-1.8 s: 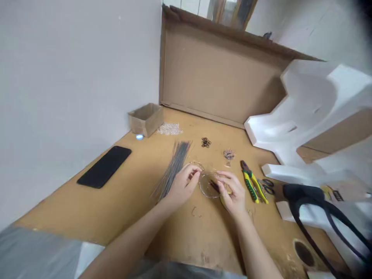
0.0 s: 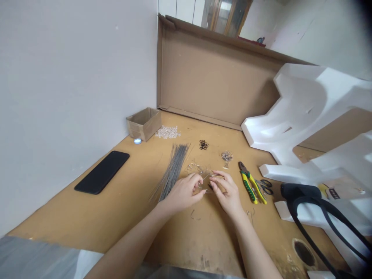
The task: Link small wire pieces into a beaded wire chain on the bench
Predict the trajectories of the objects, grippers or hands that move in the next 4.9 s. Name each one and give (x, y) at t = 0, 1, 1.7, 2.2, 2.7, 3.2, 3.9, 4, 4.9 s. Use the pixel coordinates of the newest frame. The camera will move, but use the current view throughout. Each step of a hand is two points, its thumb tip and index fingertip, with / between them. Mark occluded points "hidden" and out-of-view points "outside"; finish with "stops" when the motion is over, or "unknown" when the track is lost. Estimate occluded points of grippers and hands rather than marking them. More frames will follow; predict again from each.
silver wire chain assembly: (206, 181) (207, 187) (206, 187) (204, 185) (205, 187) (202, 190) (211, 185) (211, 184) (208, 182)
left hand: (204, 191)/(202, 187) (199, 189)/(206, 181) (200, 189)/(205, 181) (200, 190)/(206, 178) (202, 190)/(208, 180) (204, 190)/(205, 172) (201, 177)/(201, 172) (199, 176)/(200, 172) (198, 179)/(199, 174)
right hand: (214, 183)/(210, 180) (207, 189)/(210, 178) (209, 187)/(206, 180) (208, 190)/(204, 176) (207, 196)/(205, 175) (205, 193)/(199, 180) (217, 180)/(220, 182) (218, 179)/(220, 181) (217, 190)/(210, 189)

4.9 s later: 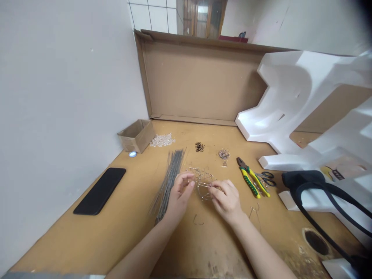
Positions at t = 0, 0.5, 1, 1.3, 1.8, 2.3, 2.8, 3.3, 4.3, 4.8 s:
silver wire chain assembly: (203, 184) (199, 190) (197, 194) (197, 190) (208, 188) (212, 183) (207, 186) (204, 181) stops
left hand: (193, 182)/(194, 177) (194, 184)/(196, 189) (195, 182)/(197, 190) (195, 180)/(196, 188) (208, 206)/(204, 174) (201, 192)/(202, 191) (206, 196)/(206, 194) (195, 191)/(199, 189) (201, 196)/(203, 193) (199, 189)/(203, 190)
right hand: (214, 191)/(206, 191) (206, 194)/(200, 195) (206, 198)/(199, 199) (206, 197)/(198, 197) (210, 187)/(210, 188) (216, 177)/(220, 178) (211, 182)/(215, 183) (208, 182)/(214, 181) (210, 181)/(216, 182) (205, 185)/(208, 177)

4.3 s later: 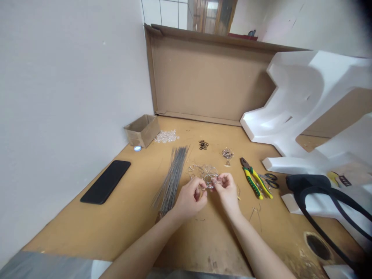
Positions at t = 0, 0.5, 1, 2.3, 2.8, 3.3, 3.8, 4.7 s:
silver wire chain assembly: (208, 178) (208, 180) (205, 181) (205, 181) (206, 180) (206, 180) (204, 178) (195, 169)
left hand: (204, 193)/(206, 190) (202, 186)/(206, 187) (201, 185)/(201, 187) (203, 188)/(203, 191) (201, 184)/(203, 186) (201, 185)/(204, 186) (200, 185)/(203, 186) (195, 180)/(199, 180)
right hand: (213, 179)/(220, 180) (208, 182)/(211, 175) (211, 184)/(209, 184) (209, 187)/(207, 184) (210, 185)/(207, 182) (210, 186)/(205, 182) (222, 179)/(217, 178) (225, 194)/(220, 197)

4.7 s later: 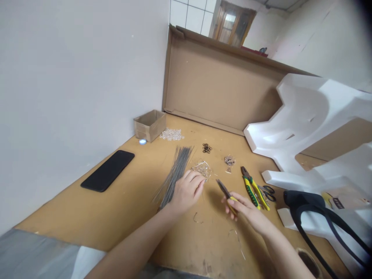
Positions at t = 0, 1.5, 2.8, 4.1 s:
silver wire chain assembly: (202, 171) (199, 174) (208, 180) (207, 182)
yellow-handled needle-nose pliers: (228, 197) (218, 200) (226, 187) (239, 199)
left hand: (201, 181)/(205, 182) (202, 183)/(203, 186) (207, 189)/(208, 193) (205, 196)/(207, 198)
right hand: (228, 200)/(222, 202) (215, 201)/(216, 211) (217, 188)/(216, 184) (239, 202)/(238, 197)

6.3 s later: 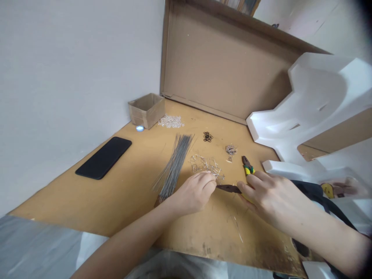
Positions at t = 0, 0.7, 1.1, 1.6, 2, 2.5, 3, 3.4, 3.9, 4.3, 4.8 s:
silver wire chain assembly: (212, 170) (214, 172) (215, 171) (212, 172) (208, 174) (210, 174) (208, 175) (212, 176) (210, 182) (212, 183) (211, 180)
yellow-handled needle-nose pliers: (239, 191) (242, 190) (241, 189) (244, 180) (228, 193) stops
left hand: (209, 189)/(216, 188) (208, 183)/(212, 183) (210, 186)/(216, 185) (209, 177)/(211, 181) (205, 166)/(205, 171) (204, 165)/(203, 169) (204, 166)/(203, 169) (208, 169)/(205, 161) (209, 174)/(208, 169) stops
right hand: (244, 192)/(246, 193) (249, 193)/(247, 189) (247, 191)/(248, 191) (246, 184)/(247, 181) (229, 196)/(231, 195) (224, 190)/(220, 188) (215, 195)/(210, 195) (223, 183)/(222, 183) (223, 181)/(222, 179) (224, 181)/(223, 179) (221, 178)/(219, 172)

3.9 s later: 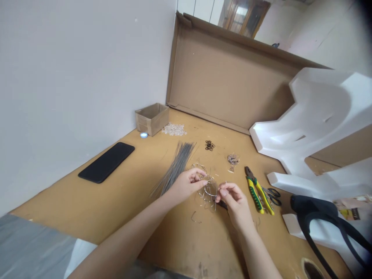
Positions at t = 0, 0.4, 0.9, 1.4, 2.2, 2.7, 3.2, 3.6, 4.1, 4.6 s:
right hand: (221, 191)/(221, 189) (223, 191)/(222, 189) (220, 188)/(219, 182) (224, 188)/(223, 186) (221, 199)/(216, 196) (228, 188)/(225, 186) (223, 189)/(224, 179) (224, 190)/(222, 184) (219, 192)/(215, 191) (217, 194)/(215, 190)

